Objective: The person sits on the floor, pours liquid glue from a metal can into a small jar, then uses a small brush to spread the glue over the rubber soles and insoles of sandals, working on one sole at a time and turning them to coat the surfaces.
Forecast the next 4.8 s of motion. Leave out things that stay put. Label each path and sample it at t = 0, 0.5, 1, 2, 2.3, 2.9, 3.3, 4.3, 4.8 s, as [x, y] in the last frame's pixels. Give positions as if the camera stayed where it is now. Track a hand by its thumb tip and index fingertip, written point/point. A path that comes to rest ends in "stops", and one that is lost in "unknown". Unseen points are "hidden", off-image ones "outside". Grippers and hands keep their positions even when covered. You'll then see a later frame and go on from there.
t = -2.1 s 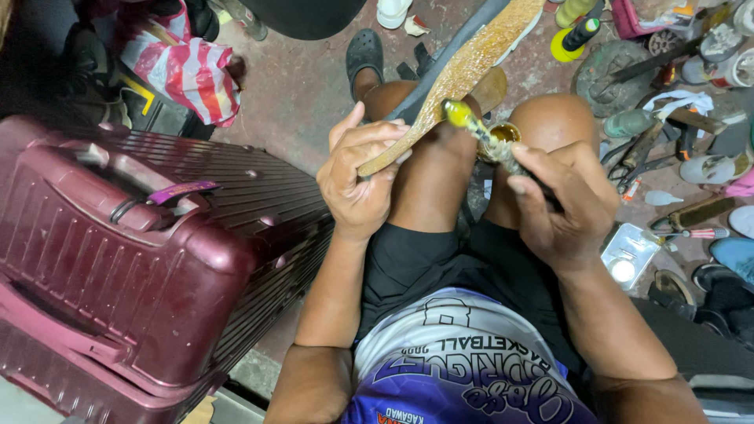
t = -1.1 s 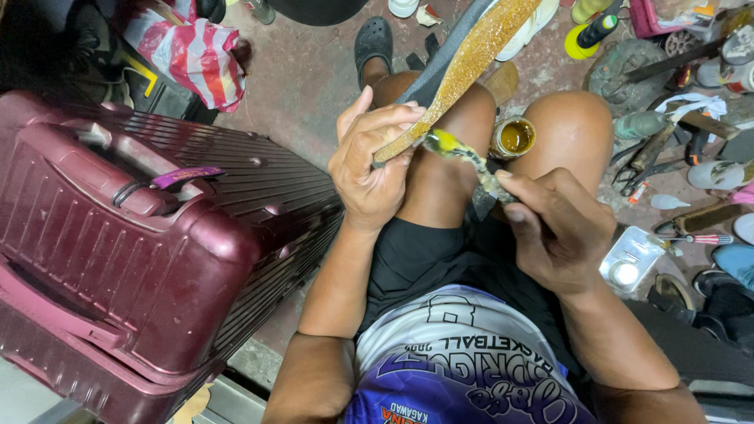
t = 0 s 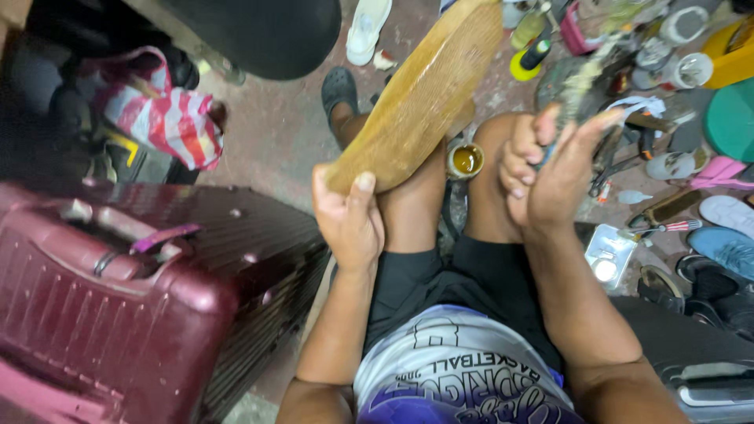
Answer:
tan rubber sole: [422, 97] [435, 131] [446, 116] [365, 176] [351, 191] [350, 165] [383, 127] [401, 111] [386, 109]
small glue brush: [577, 88] [588, 41] [541, 85] [541, 82] [524, 156] [506, 158] [612, 174] [395, 188] [392, 183]
left hand: [364, 177]/[348, 168] [364, 181]/[356, 163] [343, 182]/[358, 178] [281, 226]/[306, 204] [274, 236]/[295, 212] [279, 215]/[298, 190] [308, 176]/[330, 156] [326, 173]/[341, 164] [326, 167]/[342, 163]
right hand: [611, 114]/[550, 143] [556, 76]/[556, 95] [547, 42]/[540, 45] [527, 104]/[529, 115] [542, 172]/[561, 157] [529, 151]/[529, 154] [634, 187]/[599, 171] [427, 200]/[421, 177] [420, 198]/[413, 174]

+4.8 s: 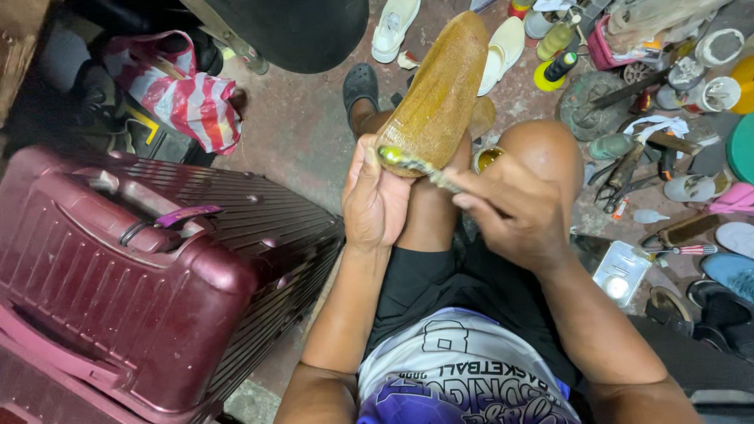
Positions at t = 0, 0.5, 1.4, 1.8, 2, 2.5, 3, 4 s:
tan rubber sole: [436, 97] [430, 97] [420, 95] [413, 103] [422, 99] [412, 121] [396, 174] [391, 180]
small glue brush: [434, 174] [431, 159] [444, 165] [472, 158] [429, 196] [466, 185] [444, 190] [430, 234]
left hand: [367, 152]/[383, 150] [366, 150]/[384, 142] [356, 145]/[376, 133] [347, 152]/[369, 125] [353, 149]/[375, 121] [337, 173]/[360, 149] [328, 214]/[351, 194] [315, 214]/[344, 193]
right hand: [461, 192]/[458, 166] [454, 187]/[451, 161] [452, 192]/[450, 166] [482, 182]/[482, 159] [460, 212]/[457, 191] [478, 214]/[480, 192] [450, 220]/[446, 198] [450, 256]/[447, 232]

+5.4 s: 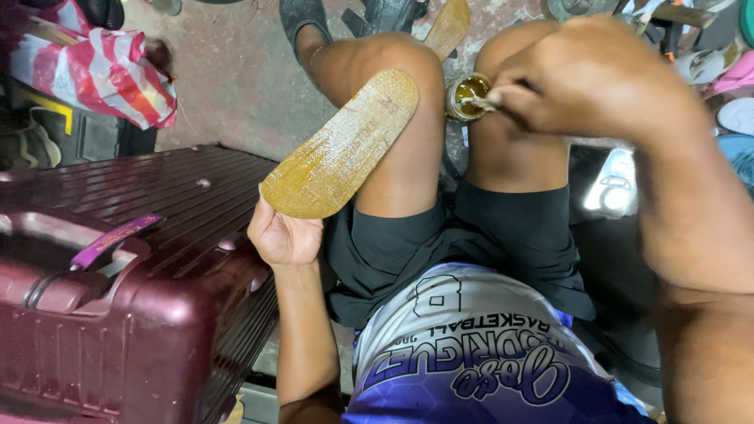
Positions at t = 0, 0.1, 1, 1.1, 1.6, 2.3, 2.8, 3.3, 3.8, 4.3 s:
small glue brush: [485, 104] [518, 97] [442, 108] [421, 139] [427, 139] [422, 171] [457, 82] [374, 165] [378, 142] [359, 173]
left hand: [258, 190]/[278, 167] [258, 188]/[277, 166] [254, 185]/[273, 162] [254, 187]/[273, 163] [259, 184]/[275, 161] [258, 181]/[274, 157] [256, 178]/[274, 154] [248, 184]/[271, 160] [248, 190]/[273, 171] [250, 195]/[273, 182]
right hand: [507, 96]/[523, 94] [544, 95]/[540, 92] [461, 142]/[457, 116] [441, 167]/[433, 140] [457, 166]/[450, 138] [452, 183]/[442, 156] [477, 116]/[470, 88] [413, 182]/[398, 155] [410, 174]/[401, 147] [391, 195]/[373, 170]

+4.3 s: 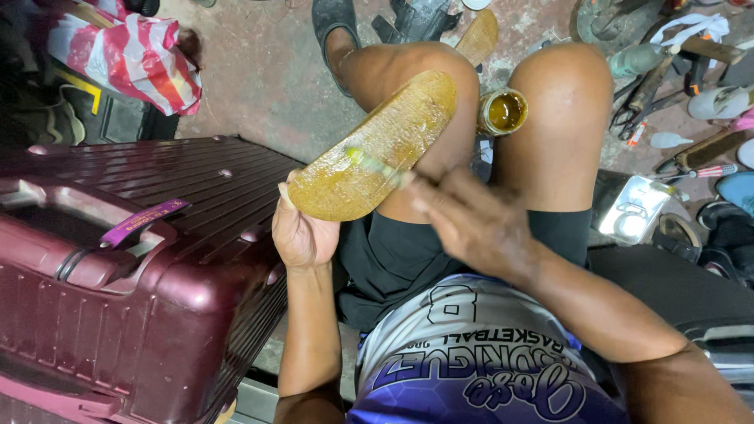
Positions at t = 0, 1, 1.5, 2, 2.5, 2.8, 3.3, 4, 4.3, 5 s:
tan rubber sole: [372, 147] [368, 141] [364, 138] [365, 134] [365, 128] [366, 127] [366, 126] [368, 132] stops
small glue brush: [395, 174] [440, 126] [555, 112] [523, 120] [597, 121] [529, 108] [513, 113] [482, 129] [491, 85] [412, 174]
left hand: [279, 188]/[303, 176] [282, 175]/[311, 154] [281, 171]/[306, 150] [285, 166]/[303, 146] [284, 151]/[307, 131] [285, 149]/[306, 129] [284, 147]/[305, 127] [274, 157]/[297, 157] [275, 156]/[297, 164] [274, 164]/[296, 171]
right hand: [424, 199]/[411, 172] [469, 149]/[469, 119] [582, 136]/[587, 106] [541, 124]/[556, 127] [620, 140]/[616, 118] [565, 132]/[566, 101] [541, 138]/[542, 106] [500, 157]/[505, 124] [501, 123]/[510, 94] [442, 191]/[436, 167]

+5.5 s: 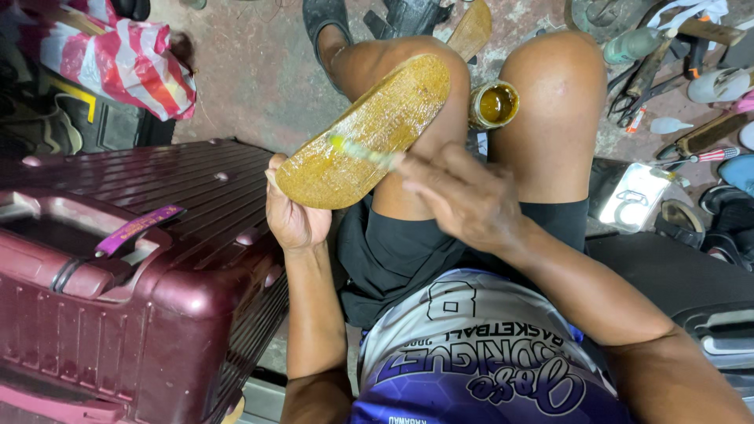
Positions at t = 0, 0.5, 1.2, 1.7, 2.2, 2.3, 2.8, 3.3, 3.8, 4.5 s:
tan rubber sole: [363, 133] [358, 131] [363, 130] [370, 135] [374, 132] [376, 133] [378, 140] [375, 140] [390, 132] [352, 104]
small glue brush: [382, 158] [446, 101] [409, 198] [400, 224] [422, 180] [403, 208] [400, 189] [405, 213] [385, 230] [378, 215]
left hand: [266, 173]/[288, 175] [269, 168]/[288, 164] [276, 175]/[300, 152] [281, 183]/[300, 161] [292, 183]/[308, 158] [295, 185]/[310, 160] [294, 191]/[312, 173] [294, 194]/[313, 178] [303, 188]/[329, 192] [277, 167]/[299, 143]
right hand: [415, 183]/[409, 155] [471, 129]/[474, 96] [445, 214]/[436, 188] [443, 227]/[433, 209] [446, 207]/[441, 182] [430, 227]/[423, 202] [436, 211]/[419, 197] [441, 227]/[428, 220] [423, 244]/[413, 221] [415, 221]/[402, 211]

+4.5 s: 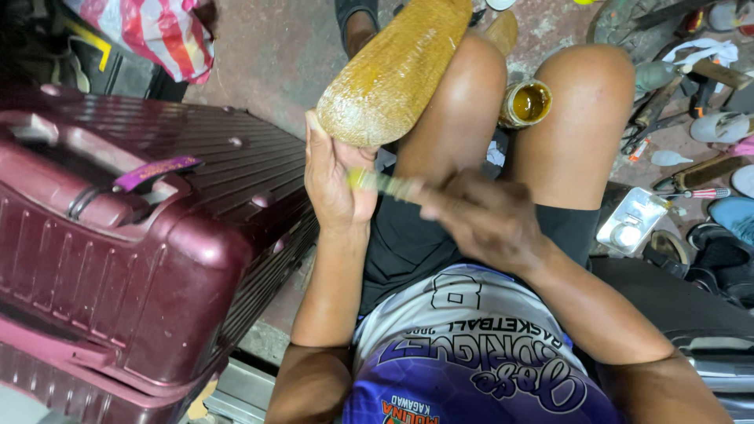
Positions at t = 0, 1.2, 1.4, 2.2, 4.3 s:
tan rubber sole: [395, 68] [383, 67] [366, 53] [292, 42] [318, 35]
small glue brush: [403, 188] [444, 95] [384, 168] [587, 90] hidden
left hand: [306, 123]/[333, 101] [302, 127]/[328, 123] [294, 111]/[311, 90] [282, 78]/[285, 69] [485, 3]/[493, 39]
right hand: [439, 201]/[430, 187] [455, 138]/[456, 112] [430, 173]/[422, 150] [599, 119]/[597, 109] unknown

